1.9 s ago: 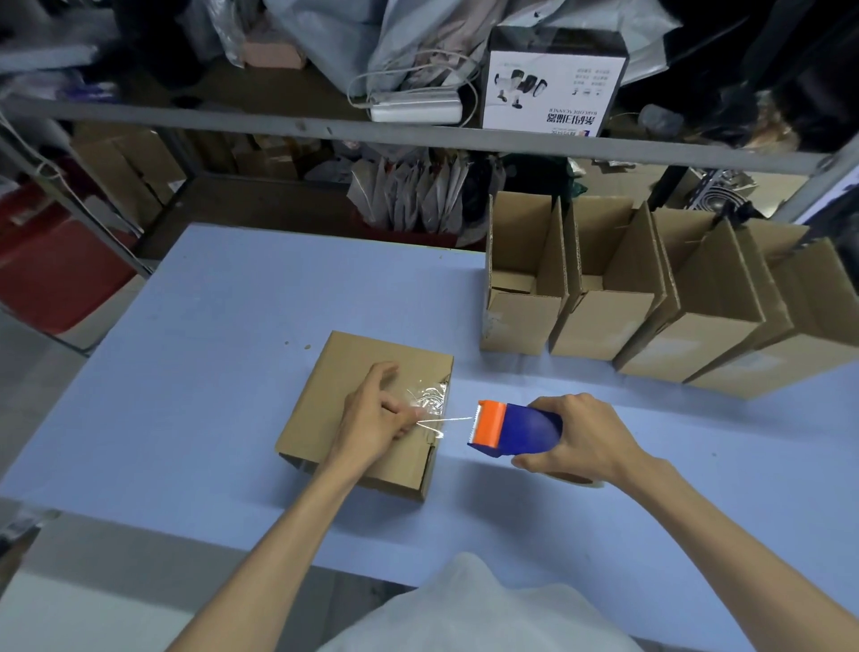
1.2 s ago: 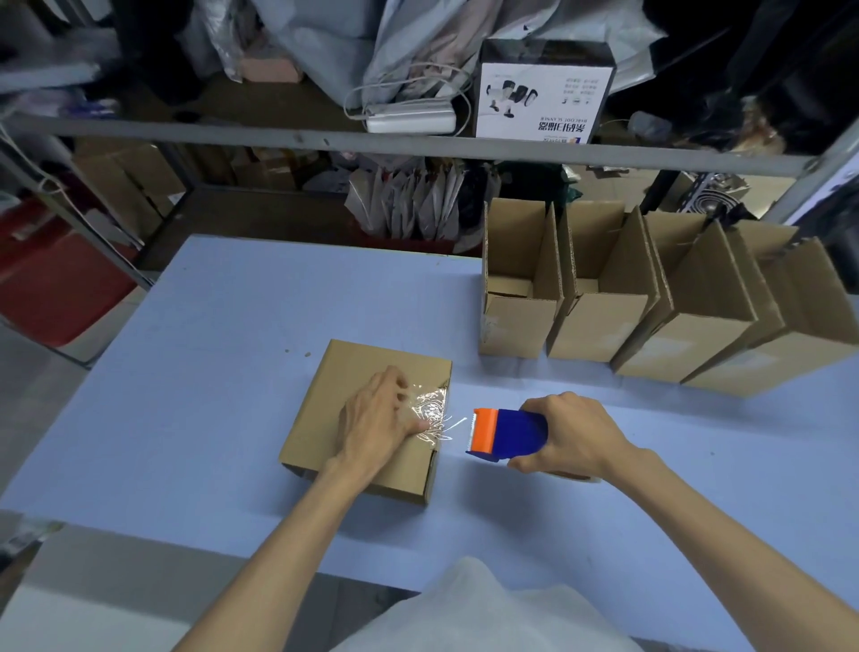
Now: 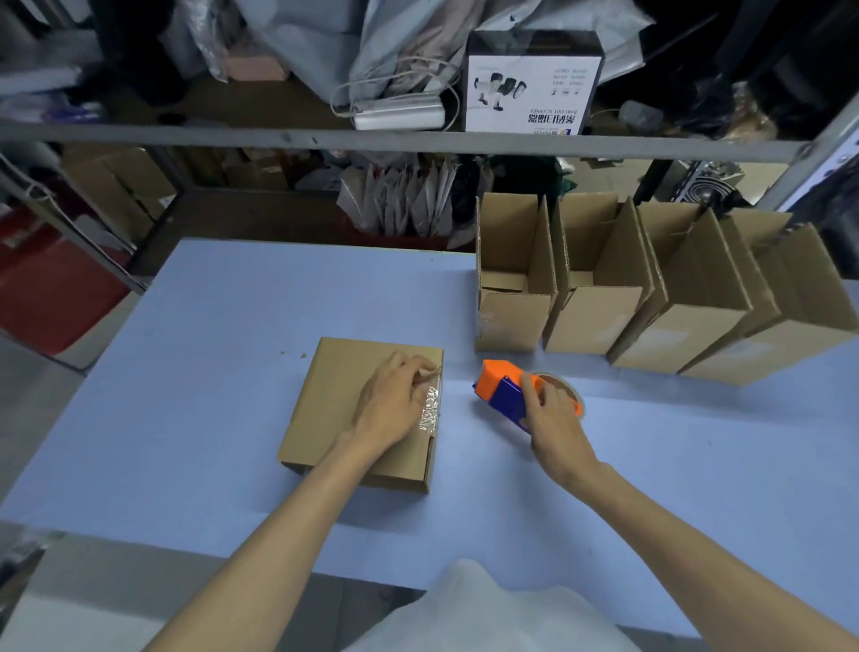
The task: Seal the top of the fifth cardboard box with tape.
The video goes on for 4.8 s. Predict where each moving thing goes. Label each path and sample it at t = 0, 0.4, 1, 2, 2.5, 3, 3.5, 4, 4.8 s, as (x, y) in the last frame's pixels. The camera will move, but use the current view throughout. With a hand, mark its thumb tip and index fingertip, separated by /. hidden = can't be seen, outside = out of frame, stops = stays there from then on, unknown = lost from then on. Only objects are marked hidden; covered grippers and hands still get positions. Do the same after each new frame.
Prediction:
brown cardboard box: (364, 411) (371, 409) (402, 372) (389, 414) (383, 401) (381, 398) (382, 398) (382, 397) (381, 358)
orange and blue tape dispenser: (521, 395) (516, 406) (507, 416) stops
left hand: (425, 380)/(433, 363) (452, 387)/(447, 347) (392, 336)/(385, 326) (356, 363)/(315, 355) (373, 360)/(367, 365) (389, 370)/(369, 338) (369, 349)/(366, 345) (364, 348)/(361, 352) (371, 347)/(346, 339)
right hand: (531, 425)/(523, 375) (505, 442)/(504, 402) (445, 371)/(453, 340) (400, 367)/(433, 340) (382, 362)/(385, 357) (371, 368)/(382, 330) (373, 361)/(381, 340) (392, 343)/(394, 345) (390, 384)/(360, 375)

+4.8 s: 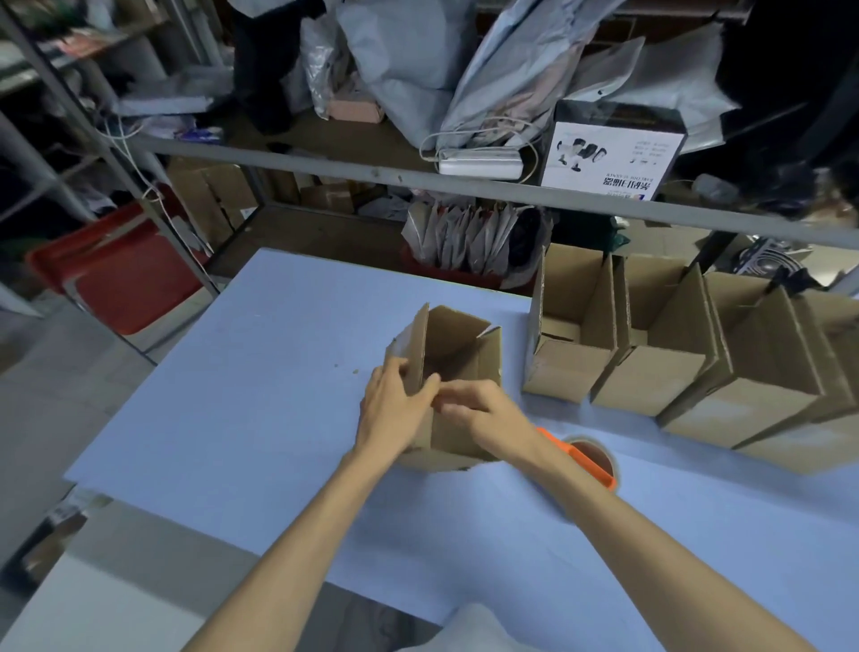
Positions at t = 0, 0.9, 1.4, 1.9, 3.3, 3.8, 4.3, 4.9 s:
brown cardboard box: (446, 387) (425, 412) (418, 465) (420, 468) (390, 455) stops
orange and blue tape dispenser: (577, 461) (577, 461) (577, 461) (577, 461) (566, 432) (564, 457) (550, 470) (535, 460)
left hand: (434, 375)/(409, 363) (403, 340)/(401, 331) (448, 377)/(452, 374) (472, 404)/(478, 411) (486, 415)/(509, 375) (517, 414)/(519, 418) (496, 413)/(489, 422) (442, 416)/(443, 424)
right hand: (450, 413)/(422, 399) (481, 342)/(481, 356) (454, 405)/(459, 390) (473, 419)/(481, 426) (560, 467)/(578, 455) (555, 486)/(570, 450) (543, 486)/(559, 446) (525, 481)/(542, 453)

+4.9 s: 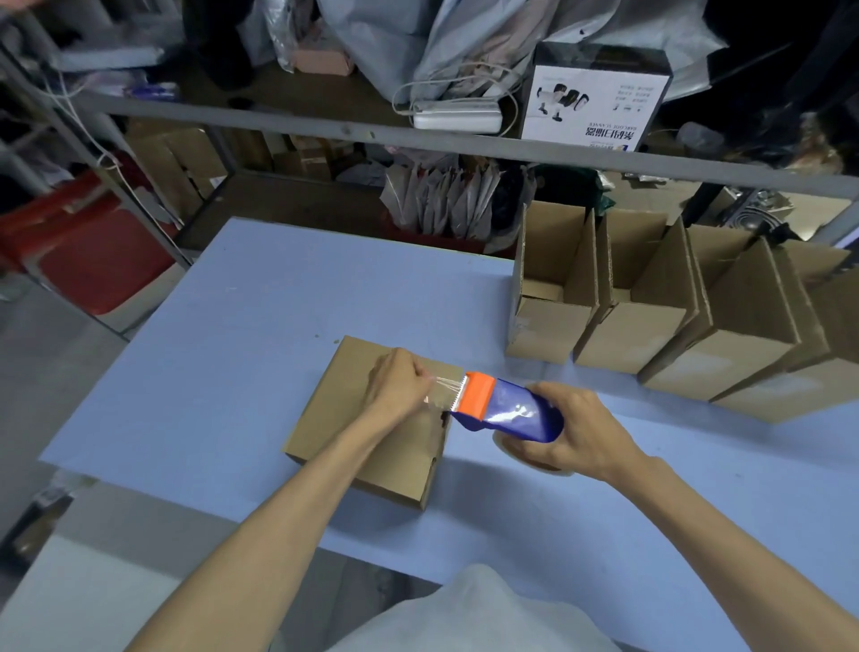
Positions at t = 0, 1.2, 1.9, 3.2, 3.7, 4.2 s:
orange and blue tape dispenser: (510, 414) (523, 424) (497, 429) (506, 395) (539, 427) (532, 443)
left hand: (423, 381)/(425, 388) (438, 398)/(400, 381) (435, 394)/(436, 378) (433, 375)/(441, 389) (428, 391)/(425, 396) (426, 409)/(406, 357)
right hand: (506, 440)/(523, 411) (516, 446)/(515, 391) (498, 448)/(501, 418) (496, 427)/(502, 357) (531, 452)/(530, 387) (526, 469)/(524, 403)

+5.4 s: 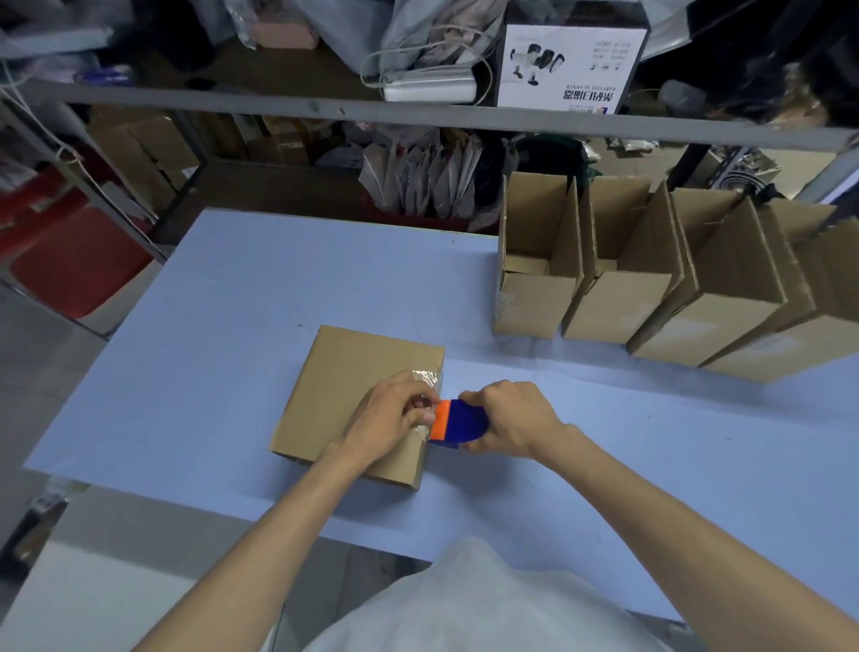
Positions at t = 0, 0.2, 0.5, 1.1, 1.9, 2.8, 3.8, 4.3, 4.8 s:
brown cardboard box: (358, 405) (355, 402) (353, 399) (356, 393) (405, 390) (409, 406) (410, 397) (393, 401) (399, 334)
orange and blue tape dispenser: (464, 422) (448, 414) (474, 402) (509, 385) (519, 388) stops
left hand: (430, 416)/(438, 403) (422, 410)/(433, 397) (431, 404)/(429, 408) (436, 378)/(420, 325) (382, 357)/(326, 341) (377, 357)/(331, 358) (401, 372)/(396, 341) (348, 315)/(358, 320) (381, 333)/(357, 281)
right hand: (467, 442)/(471, 410) (461, 427)/(463, 412) (473, 418)/(477, 373) (509, 414)/(497, 368) (427, 364)/(482, 317) (421, 352)/(440, 317) (421, 368)/(409, 338) (472, 396)/(482, 347) (459, 335)/(455, 296)

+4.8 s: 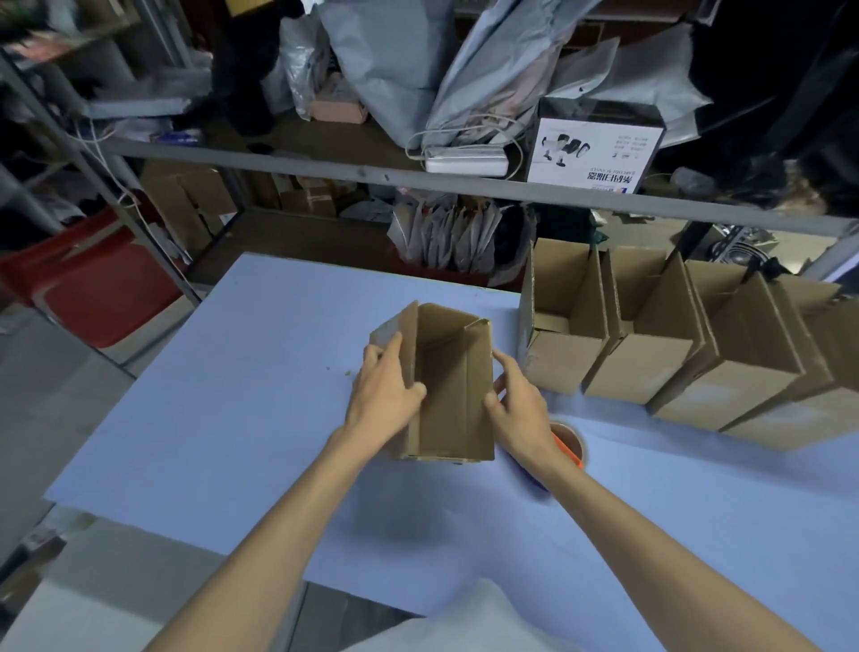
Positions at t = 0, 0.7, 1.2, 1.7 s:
brown cardboard box: (438, 383) (478, 293) (485, 296) (489, 302)
left hand: (420, 381)/(399, 330) (445, 289)/(441, 247) (455, 294)/(449, 254) (546, 273)/(550, 255)
right hand: (493, 387)/(490, 349) (518, 295)/(528, 254) (523, 303)/(531, 269) (597, 278)/(613, 270)

